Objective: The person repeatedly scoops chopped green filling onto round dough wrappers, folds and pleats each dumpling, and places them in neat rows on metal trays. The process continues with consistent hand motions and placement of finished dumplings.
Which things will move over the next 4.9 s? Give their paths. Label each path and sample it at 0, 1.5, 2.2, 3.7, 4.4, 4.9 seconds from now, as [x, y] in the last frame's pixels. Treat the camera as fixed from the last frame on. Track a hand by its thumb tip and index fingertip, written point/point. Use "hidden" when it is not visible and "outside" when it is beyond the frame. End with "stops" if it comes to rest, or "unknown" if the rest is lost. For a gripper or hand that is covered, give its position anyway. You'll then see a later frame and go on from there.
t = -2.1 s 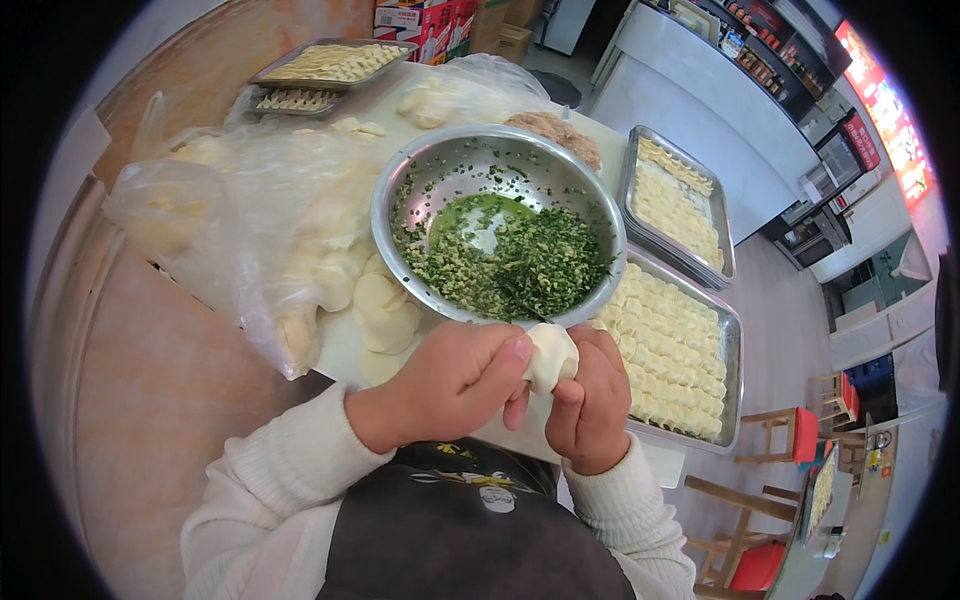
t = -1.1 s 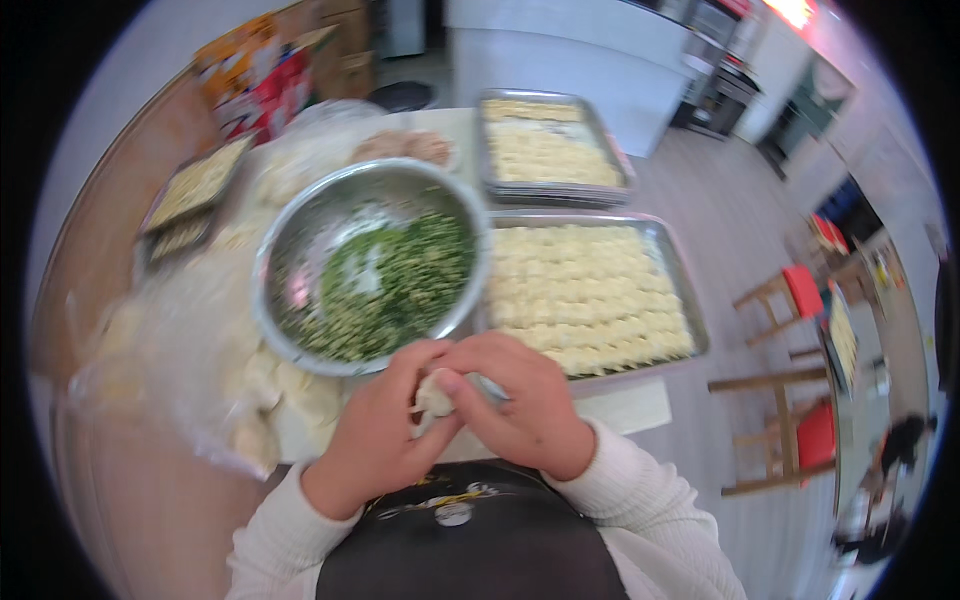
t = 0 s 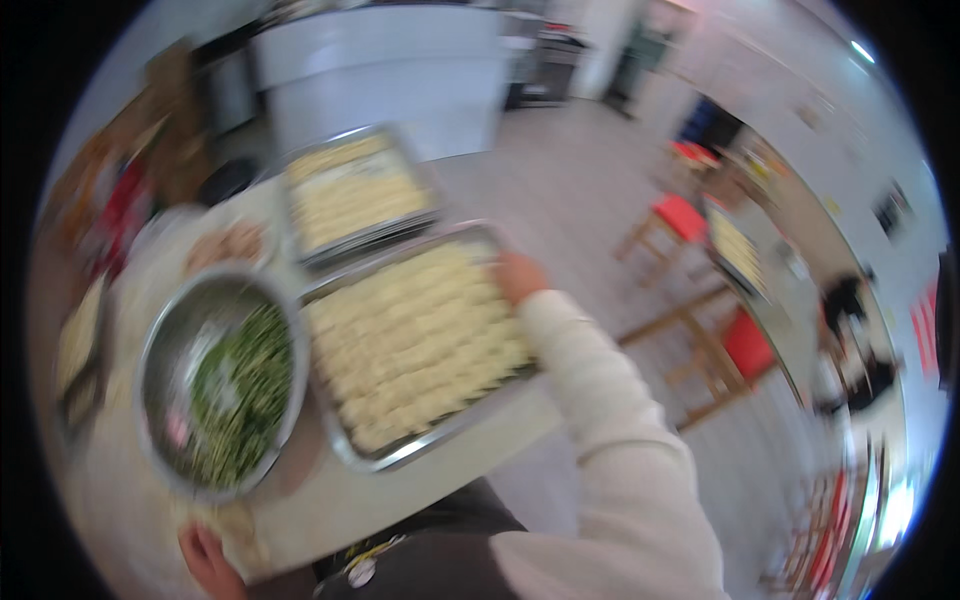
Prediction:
dough wrapper with green filling: hidden hidden [249, 518] [232, 428] [214, 438] [224, 452]
metal spoon: hidden hidden hidden [245, 452] [248, 424] hidden
left hand: [200, 528]/[198, 520] [303, 480]/[300, 472] [239, 508]/[241, 493] [203, 427]/[218, 406] [186, 431]/[199, 411] [199, 442]/[210, 417]
right hand: [490, 270]/[497, 267] [232, 361]/[240, 352] [313, 461]/[292, 454] [299, 473]/[262, 472] [264, 436]/[258, 427] [258, 450]/[228, 453]

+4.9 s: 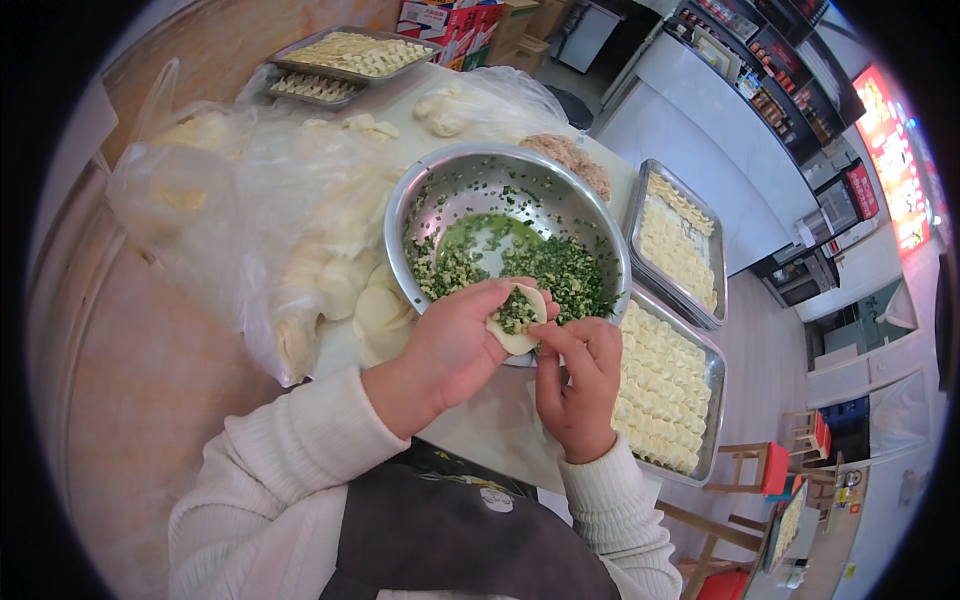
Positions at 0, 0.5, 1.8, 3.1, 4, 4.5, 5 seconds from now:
dough wrapper with green filling: [518, 318] [541, 338] [563, 405] [547, 370] [564, 373] [575, 407] [575, 422]
left hand: [498, 283]/[533, 283] [524, 305]/[560, 321] [573, 375]/[595, 372] [557, 424]/[553, 339] [553, 372]/[528, 409] [574, 422]/[564, 415] [564, 444]/[589, 382]
right hand: [549, 351]/[542, 330] [547, 351]/[556, 341] [591, 387]/[580, 332] [610, 361]/[559, 331] [559, 390]/[562, 380] [583, 423]/[569, 400] [582, 416]/[589, 401]

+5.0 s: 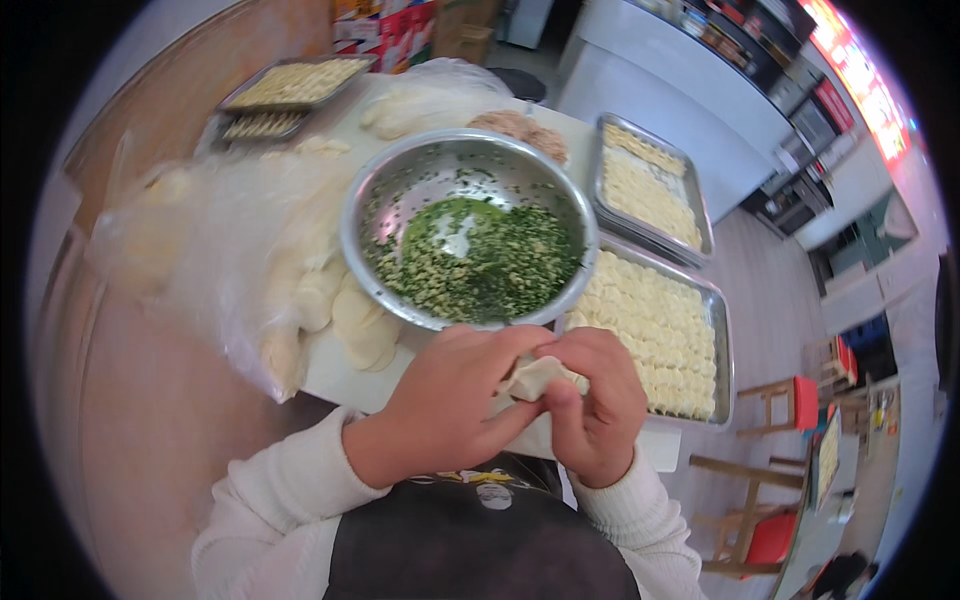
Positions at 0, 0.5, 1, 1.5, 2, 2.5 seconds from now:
dough wrapper with green filling: [540, 378] [688, 332] [695, 319] hidden hidden hidden
metal spoon: hidden [500, 309] [500, 309] [500, 309] [503, 288] [494, 287]
left hand: [539, 405]/[548, 334] [467, 349]/[465, 311] [357, 314]/[355, 303] [374, 353]/[357, 346] [312, 337]/[314, 332] [314, 303]/[333, 297]
right hand: [544, 370]/[548, 352] [699, 327]/[693, 335] [703, 316]/[702, 321] [680, 301]/[684, 286] [519, 298]/[515, 286] [529, 288]/[525, 286]

